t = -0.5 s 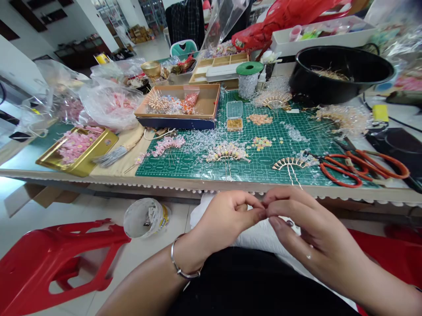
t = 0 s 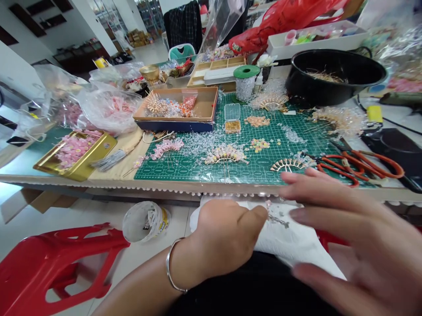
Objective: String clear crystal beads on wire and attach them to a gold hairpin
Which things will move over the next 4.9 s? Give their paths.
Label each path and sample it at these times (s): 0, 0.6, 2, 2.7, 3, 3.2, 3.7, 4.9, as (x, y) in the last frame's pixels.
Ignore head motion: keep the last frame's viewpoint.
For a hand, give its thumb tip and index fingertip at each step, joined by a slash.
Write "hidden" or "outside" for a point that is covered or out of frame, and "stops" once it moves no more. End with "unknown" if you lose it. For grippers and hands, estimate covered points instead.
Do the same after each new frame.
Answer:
gold fan-shaped hairpin: (289, 165) (289, 165) (289, 165) (290, 169) (282, 159) (256, 159) (275, 198) (273, 196)
wire strand of clear crystal beads: (272, 211) (272, 222) (403, 230) (364, 207) (369, 208) (378, 229) (335, 281) (342, 265)
left hand: (257, 222)/(262, 219) (272, 220)/(271, 230) (294, 161)/(284, 164) (303, 170)/(295, 167) (314, 157)/(303, 155) (287, 156)/(275, 145) (317, 223)/(311, 216) (296, 208)/(295, 214)
right hand: (284, 251)/(274, 224) (281, 234)/(273, 234) (414, 197)/(413, 210) (377, 173)/(373, 182) (384, 173)/(382, 186) (377, 181)/(373, 190) (322, 213)/(323, 232) (316, 204)/(315, 229)

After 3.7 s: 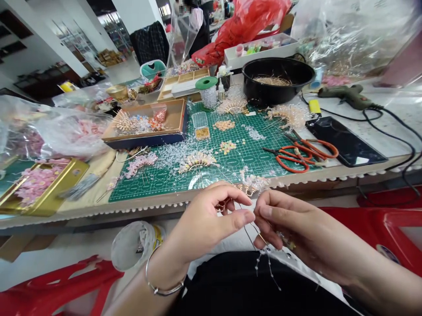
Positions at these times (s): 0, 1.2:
wire strand of clear crystal beads: (265, 260) (272, 245)
left hand: (255, 212)/(253, 206) (242, 201)/(242, 207)

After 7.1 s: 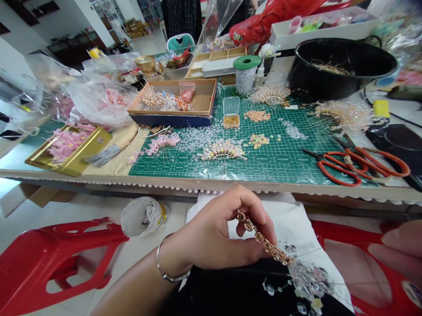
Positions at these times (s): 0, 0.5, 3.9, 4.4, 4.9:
gold fan-shaped hairpin: (269, 248) (272, 226) (261, 215) (265, 216) (266, 219)
wire strand of clear crystal beads: (280, 285) (291, 277) (285, 265) (285, 258) (297, 264)
left hand: (277, 253)/(260, 227) (296, 239)/(262, 213) (280, 238)/(261, 199) (275, 227)/(261, 206) (285, 237)/(260, 210)

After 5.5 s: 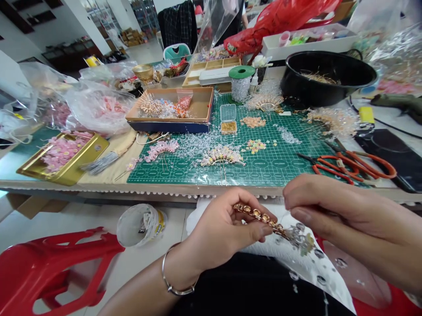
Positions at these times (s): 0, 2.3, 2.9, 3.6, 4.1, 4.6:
gold fan-shaped hairpin: (267, 220) (269, 229) (269, 210) (263, 208) (261, 206) (260, 210)
wire strand of clear crystal beads: (313, 268) (292, 237) (302, 246) (309, 248) (304, 247) (297, 241)
left hand: (289, 237)/(259, 214) (262, 215)/(264, 227) (261, 215)/(274, 221) (252, 218)/(260, 226) (256, 217)/(257, 213) (244, 225)/(248, 235)
right hand: (292, 213)/(285, 220) (280, 233)/(275, 236) (271, 209)/(282, 220) (275, 214)/(287, 223) (266, 209)/(275, 219) (269, 216)/(279, 224)

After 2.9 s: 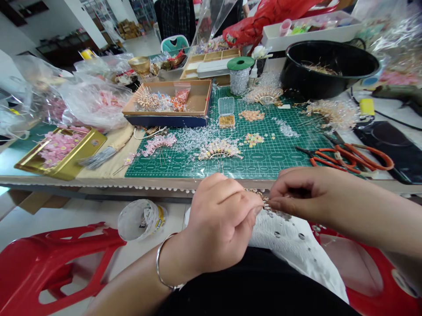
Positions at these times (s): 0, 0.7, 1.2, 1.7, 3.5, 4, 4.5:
gold fan-shaped hairpin: (262, 200) (257, 198) (256, 197) (255, 201) (254, 211) (259, 224) (237, 182)
wire strand of clear crystal beads: (293, 233) (300, 235) (296, 235) (290, 230) (298, 238) (303, 219) (275, 182)
left hand: (254, 204)/(266, 209) (245, 207)/(253, 215) (250, 207)/(251, 203) (238, 215)/(242, 225) (262, 221)/(262, 216) (259, 224)/(277, 216) (242, 181)/(250, 177)

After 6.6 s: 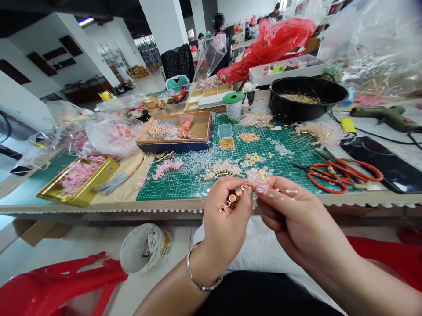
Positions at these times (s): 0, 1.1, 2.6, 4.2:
gold fan-shaped hairpin: (241, 190) (244, 190) (255, 237) (289, 233)
wire strand of clear crystal beads: (276, 192) (259, 176) (251, 269) (302, 233)
left hand: (250, 189)/(250, 187) (254, 191)/(250, 192) (243, 213)/(247, 215) (283, 278)/(311, 295)
right hand: (255, 184)/(264, 196) (257, 185)/(255, 187) (263, 239)/(276, 258) (281, 220)/(278, 232)

